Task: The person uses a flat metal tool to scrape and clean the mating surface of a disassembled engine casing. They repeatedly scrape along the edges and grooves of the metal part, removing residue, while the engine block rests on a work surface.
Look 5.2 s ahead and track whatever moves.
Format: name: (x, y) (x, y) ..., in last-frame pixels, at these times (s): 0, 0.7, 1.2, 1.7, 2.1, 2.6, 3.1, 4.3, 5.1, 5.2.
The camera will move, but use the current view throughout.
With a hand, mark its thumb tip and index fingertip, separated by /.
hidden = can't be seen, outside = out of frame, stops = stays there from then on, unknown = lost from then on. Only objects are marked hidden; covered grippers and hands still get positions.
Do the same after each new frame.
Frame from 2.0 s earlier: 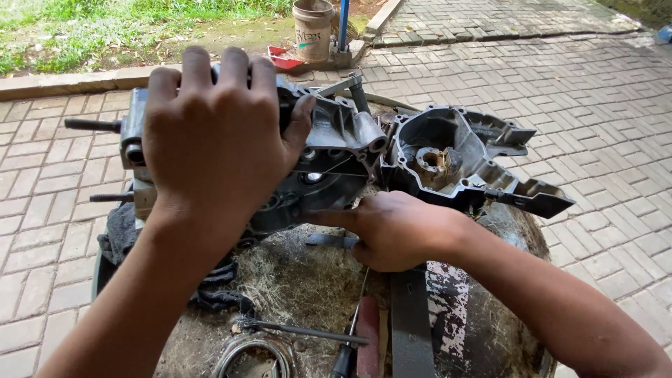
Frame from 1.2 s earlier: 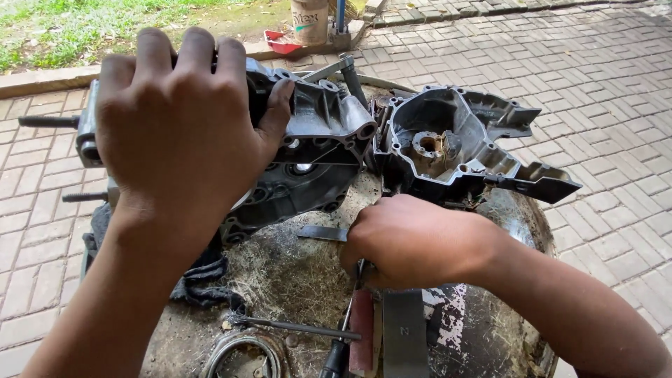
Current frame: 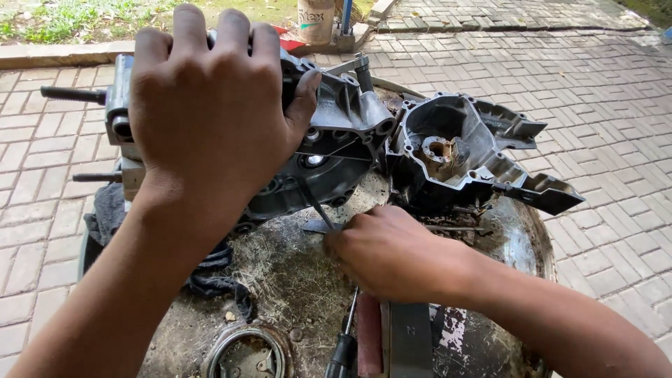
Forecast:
grey engine crankcase half with studs: (254, 145) (250, 145) (254, 141) (256, 139) (257, 138) (260, 135) (257, 137) (250, 140) (259, 180) (261, 184)
thin metal scraping tool with frayed wire tip: (323, 215) (357, 194) (346, 198) (370, 187) (363, 185) (307, 306) stops
left hand: (320, 73)/(243, 48) (321, 77)/(239, 54) (323, 76)/(241, 50) (321, 80)/(240, 54) (323, 74)/(235, 56) (314, 74)/(239, 45) (320, 73)/(241, 55) (322, 69)/(239, 116) (315, 89)/(279, 126) (307, 90)/(282, 130)
right hand: (345, 247)/(357, 257) (369, 213)/(386, 222) (358, 208)/(375, 223) (378, 207)/(380, 221) (381, 203)/(392, 218) (342, 311)/(330, 303) (359, 189)/(347, 170) (342, 196)/(328, 192) (439, 143)/(426, 157) (434, 130)/(425, 144)

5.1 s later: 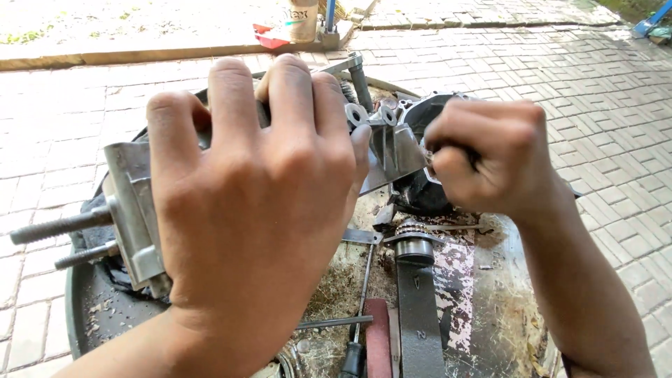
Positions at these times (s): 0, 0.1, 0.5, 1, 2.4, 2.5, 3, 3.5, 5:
grey engine crankcase half with studs: (262, 189) (265, 193) (264, 219) (275, 240) (263, 153) (260, 144) (249, 124) (242, 132) (244, 142)
left hand: (323, 92)/(286, 133) (315, 94)/(291, 137) (316, 129)/(309, 177) (349, 134)/(326, 179) (333, 106)/(261, 86) (328, 91)/(259, 64) (305, 43)/(229, 65) (312, 53)/(246, 71) (313, 68)/(257, 71)
right hand: (446, 145)/(431, 159) (439, 131)/(429, 145) (426, 126)/(421, 136) (404, 140)/(414, 154) (406, 106)/(411, 88) (410, 103)/(412, 91) (408, 109)/(404, 100) (336, 166)/(335, 162) (334, 194)/(330, 185)

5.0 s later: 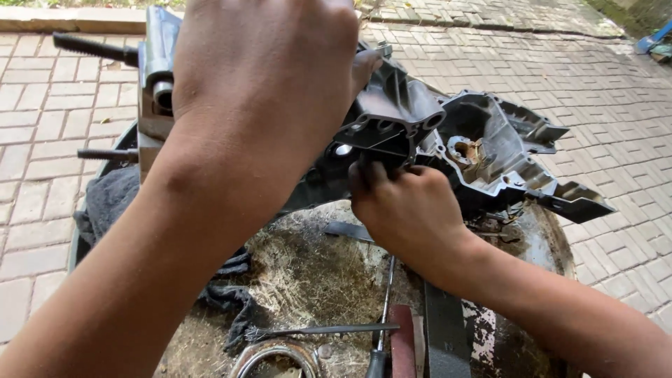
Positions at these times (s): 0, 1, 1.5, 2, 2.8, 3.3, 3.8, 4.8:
grey engine crankcase half with studs: (284, 128) (310, 116) (305, 116) (303, 115) (298, 121) stops
left hand: (369, 52)/(307, 49) (391, 57)/(318, 17) (385, 61)/(316, 21) (387, 59)/(315, 21) (381, 63)/(313, 15) stops
right hand: (365, 190)/(360, 181) (355, 192)/(345, 193) (358, 184)/(331, 182) (359, 181)/(323, 177) (354, 184)/(336, 180) (367, 180)/(328, 177) (368, 184)/(331, 173) (374, 232)/(350, 243)

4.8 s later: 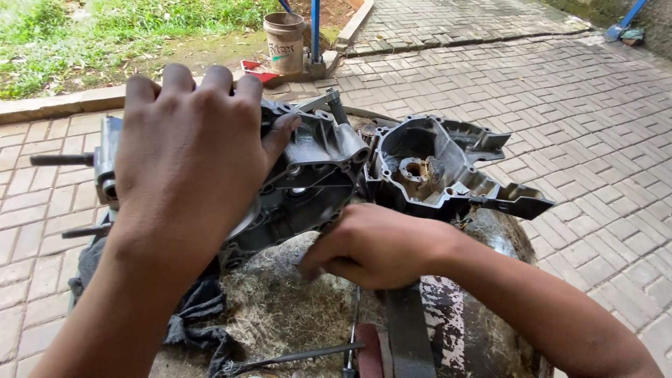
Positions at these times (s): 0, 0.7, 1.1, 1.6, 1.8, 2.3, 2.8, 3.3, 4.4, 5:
left hand: (299, 123)/(238, 97) (295, 125)/(234, 91) (290, 120)/(233, 88) (290, 111)/(229, 98) (298, 106)/(225, 103) (297, 114)/(236, 90) (293, 111)/(237, 83) (296, 112)/(237, 84) (296, 111)/(233, 67) (292, 116)/(236, 90)
right hand: (320, 262)/(301, 275) (369, 231)/(372, 229) (371, 225)/(377, 232) (366, 209)/(357, 198) (365, 205)/(357, 194) (364, 210)/(345, 203) (302, 234)/(292, 231) (294, 242)/(282, 238) (290, 241)/(285, 239) (292, 248)/(286, 249)

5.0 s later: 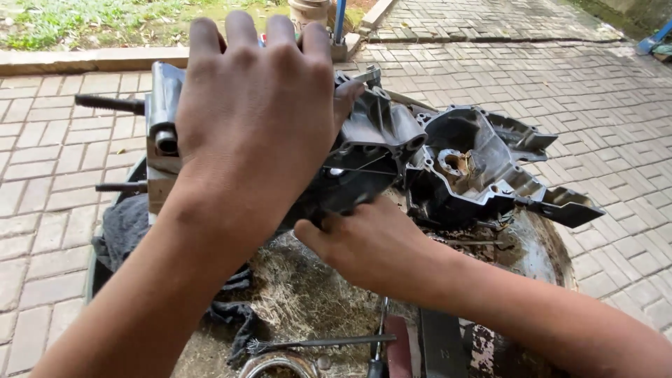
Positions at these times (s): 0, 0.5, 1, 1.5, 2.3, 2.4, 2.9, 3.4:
right hand: (327, 229)/(323, 229) (320, 228)/(312, 225) (312, 224)/(314, 222) (322, 219)/(309, 213) (328, 208)/(319, 204) (322, 212)/(319, 207) (313, 214)/(307, 215) (313, 215)/(313, 221)

